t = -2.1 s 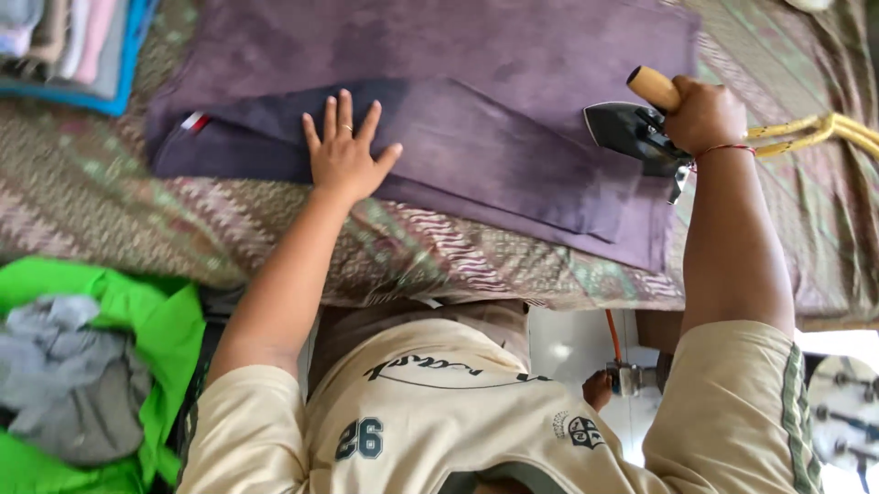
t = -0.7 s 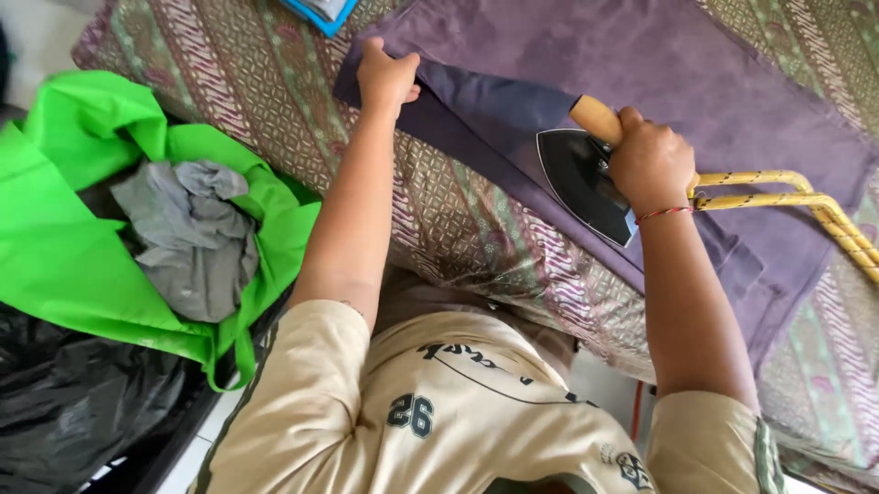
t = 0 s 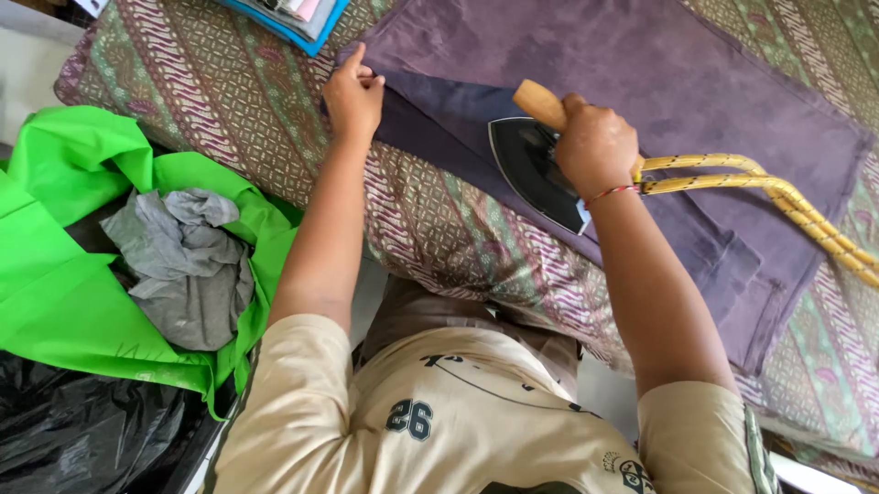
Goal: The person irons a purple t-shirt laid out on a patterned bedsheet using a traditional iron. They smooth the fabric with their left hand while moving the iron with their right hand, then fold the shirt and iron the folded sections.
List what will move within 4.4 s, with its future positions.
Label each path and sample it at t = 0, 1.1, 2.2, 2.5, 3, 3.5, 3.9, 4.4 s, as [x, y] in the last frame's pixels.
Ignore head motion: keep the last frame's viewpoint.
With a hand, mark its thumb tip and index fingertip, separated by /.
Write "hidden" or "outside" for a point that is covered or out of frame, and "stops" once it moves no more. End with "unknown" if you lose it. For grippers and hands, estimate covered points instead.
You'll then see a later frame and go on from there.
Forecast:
black iron with wooden handle: [545, 162] [451, 126] [438, 130] [536, 177] [534, 150] [467, 103] [575, 133] [689, 235]
left hand: [378, 83]/[362, 48] [347, 91]/[326, 93] [327, 36]/[322, 57] [360, 59]/[345, 54] [383, 74]/[384, 40] [379, 67]/[382, 53] [412, 86]/[401, 75] [556, 149]/[548, 104]
right hand: [577, 132]/[573, 119] [465, 86]/[462, 74] [441, 89]/[435, 79] [552, 146]/[546, 137] [555, 131]/[558, 118] [474, 62]/[476, 50] [604, 100]/[607, 91] [723, 219]/[731, 202]

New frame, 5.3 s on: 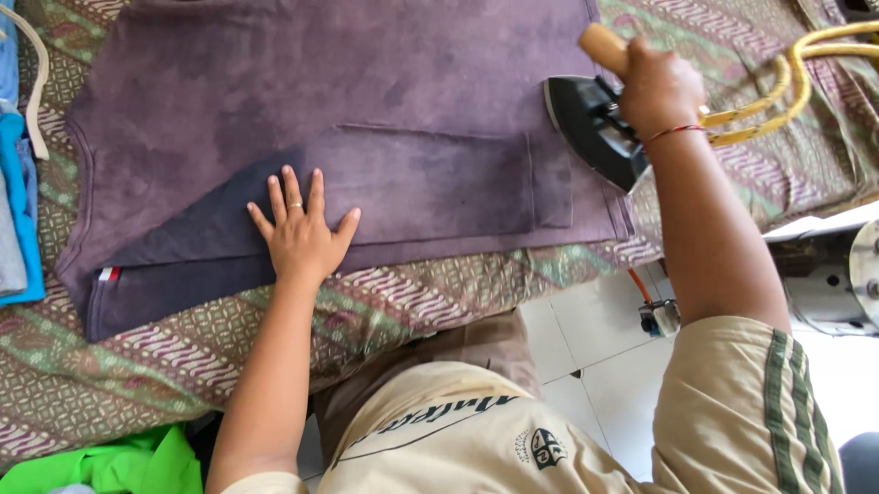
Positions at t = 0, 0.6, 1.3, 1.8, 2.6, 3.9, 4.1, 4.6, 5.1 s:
black iron with wooden handle: [602, 121] [681, 42] outside stops
purple long-sleeved t-shirt: [350, 123] [350, 123] [331, 145] [330, 136] [356, 129] [334, 134] [341, 140] [327, 141] [319, 131]
left hand: [356, 215]/[313, 174] [334, 196]/[292, 152] outside outside [130, 97]/[108, 76] [69, 80]/[62, 71] [81, 126]/[81, 121] [53, 12]/[41, 39] outside
right hand: [639, 78]/[641, 66] outside outside outside [588, 120]/[583, 106] [593, 97]/[587, 89] [601, 118]/[593, 109] [530, 52]/[518, 24] [543, 22]/[544, 19]

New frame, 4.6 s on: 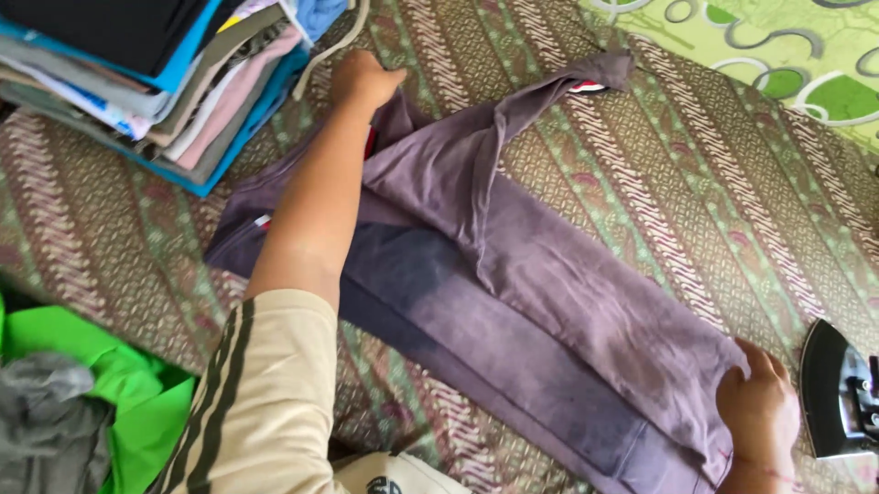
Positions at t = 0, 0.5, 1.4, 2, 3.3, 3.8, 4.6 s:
purple long-sleeved t-shirt: [501, 288] [498, 270] [501, 296] [503, 305] [481, 268] [481, 340] [515, 371]
left hand: [403, 76]/[375, 79] [372, 51]/[369, 27] [366, 148]/[355, 129] [414, 232]/[395, 202] [386, 186]/[372, 178] [367, 230]/[369, 212] [341, 255]/[378, 256]
right hand: [737, 374]/[738, 343] [745, 344]/[744, 340] [692, 395]/[701, 379] [615, 382]/[629, 360] [653, 95]/[652, 89] [771, 355]/[813, 313] outside

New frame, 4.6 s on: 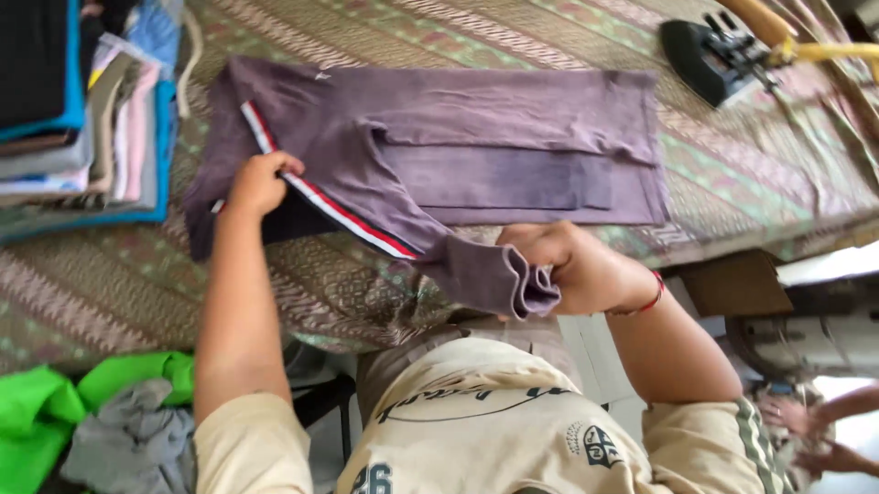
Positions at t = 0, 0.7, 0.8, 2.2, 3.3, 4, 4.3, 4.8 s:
purple long-sleeved t-shirt: [426, 158] [440, 143] [440, 145] [414, 154] [408, 147] [431, 166] [419, 166] [412, 172]
left hand: [274, 186]/[302, 171] [357, 132]/[360, 116] [367, 134]/[370, 120] [282, 136]/[282, 129] [263, 159]/[279, 162] [314, 117]/[298, 122] [306, 115]/[281, 119] [212, 68]/[198, 85]
right hand: [505, 315]/[516, 299] [586, 157]/[605, 135] [584, 160]/[604, 135] outside outside [614, 158]/[607, 114] [608, 167]/[616, 123] [599, 99]/[605, 72]

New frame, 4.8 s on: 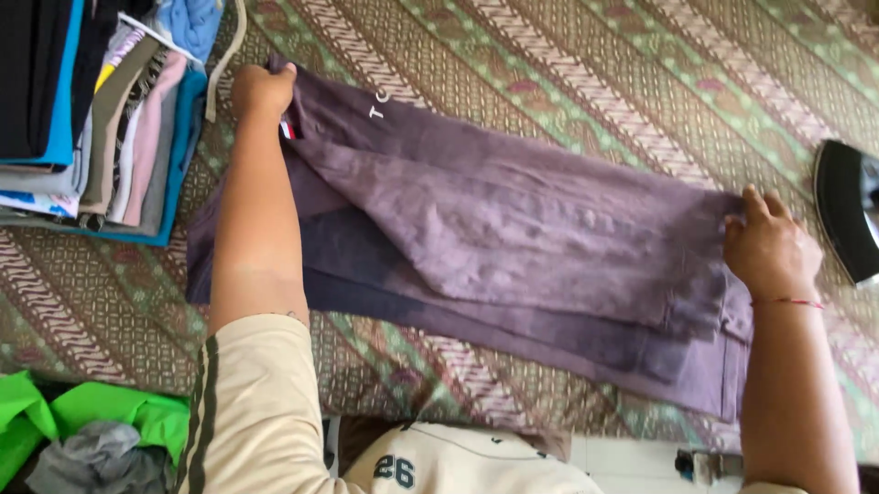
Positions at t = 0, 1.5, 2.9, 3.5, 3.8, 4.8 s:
purple long-sleeved t-shirt: [481, 240] [518, 212] [498, 244] [501, 226] [500, 232] [515, 256]
left hand: [288, 65]/[269, 80] [242, 227]/[209, 224] [277, 157]/[274, 148] [301, 116]/[285, 119] [277, 126]/[275, 112] [294, 139]/[291, 134]
right hand: [733, 223]/[750, 191] [753, 303]/[793, 317] [753, 249]/[771, 224] [742, 231]/[755, 204] [769, 216]/[782, 191] [822, 180]/[834, 168]

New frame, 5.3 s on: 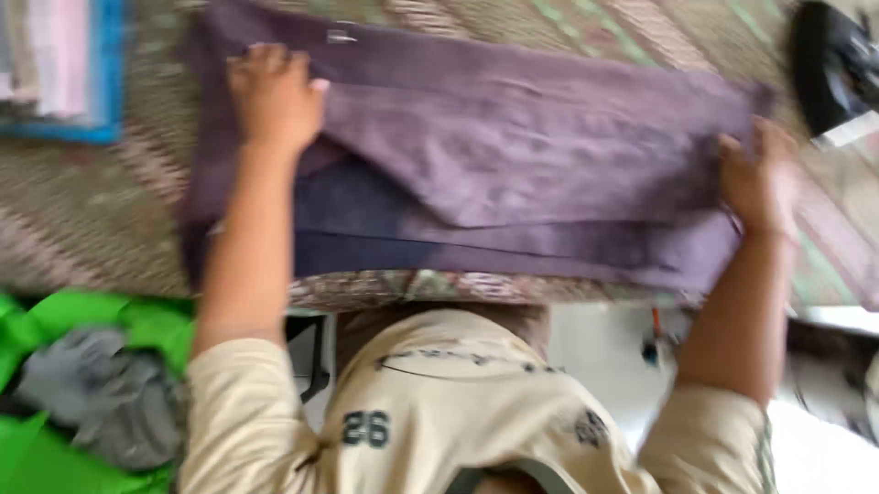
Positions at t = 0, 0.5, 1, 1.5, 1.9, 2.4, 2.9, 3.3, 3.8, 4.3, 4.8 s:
purple long-sleeved t-shirt: [481, 165] [446, 165] [458, 180] [444, 184] [469, 172] [465, 151] [461, 161] [465, 150] [455, 164] stops
left hand: [327, 92]/[309, 60] [382, 146]/[350, 105] [250, 209]/[221, 206] [215, 209]/[197, 217] [243, 92]/[209, 81] [224, 87]/[227, 83] [300, 110]/[284, 98] [295, 101]/[288, 94] [330, 106]/[324, 86] [360, 131]/[333, 92] [391, 87]/[377, 43]
right hand: [723, 148]/[748, 126] [571, 155]/[610, 118] [584, 162]/[623, 128] [583, 159]/[621, 126] [486, 229]/[493, 182] [469, 217]/[467, 191] [615, 165]/[639, 143] [643, 153]/[697, 139] [665, 132]/[720, 89] [613, 134]/[654, 107] [656, 103]/[671, 75]

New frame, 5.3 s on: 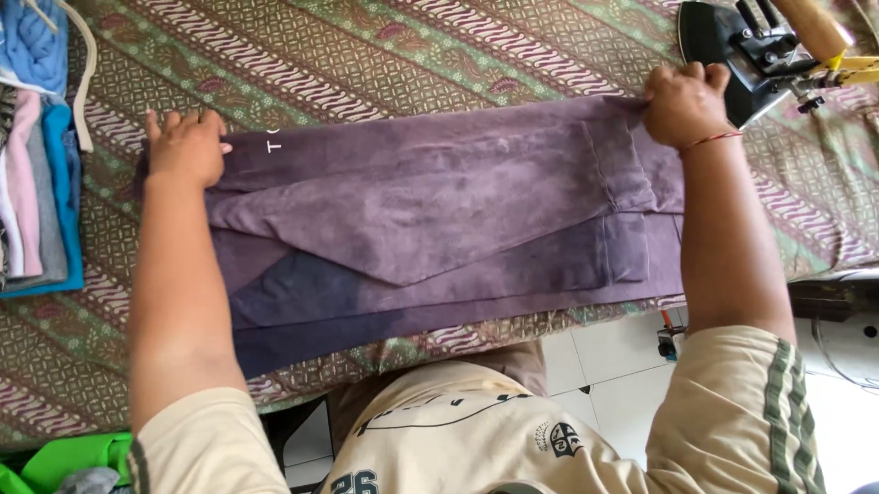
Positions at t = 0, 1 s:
purple long-sleeved t-shirt: [426, 226] [415, 193]
left hand: [224, 144]/[214, 133] [288, 159]/[263, 139]
right hand: [660, 109]/[652, 96] [619, 150]/[643, 118]

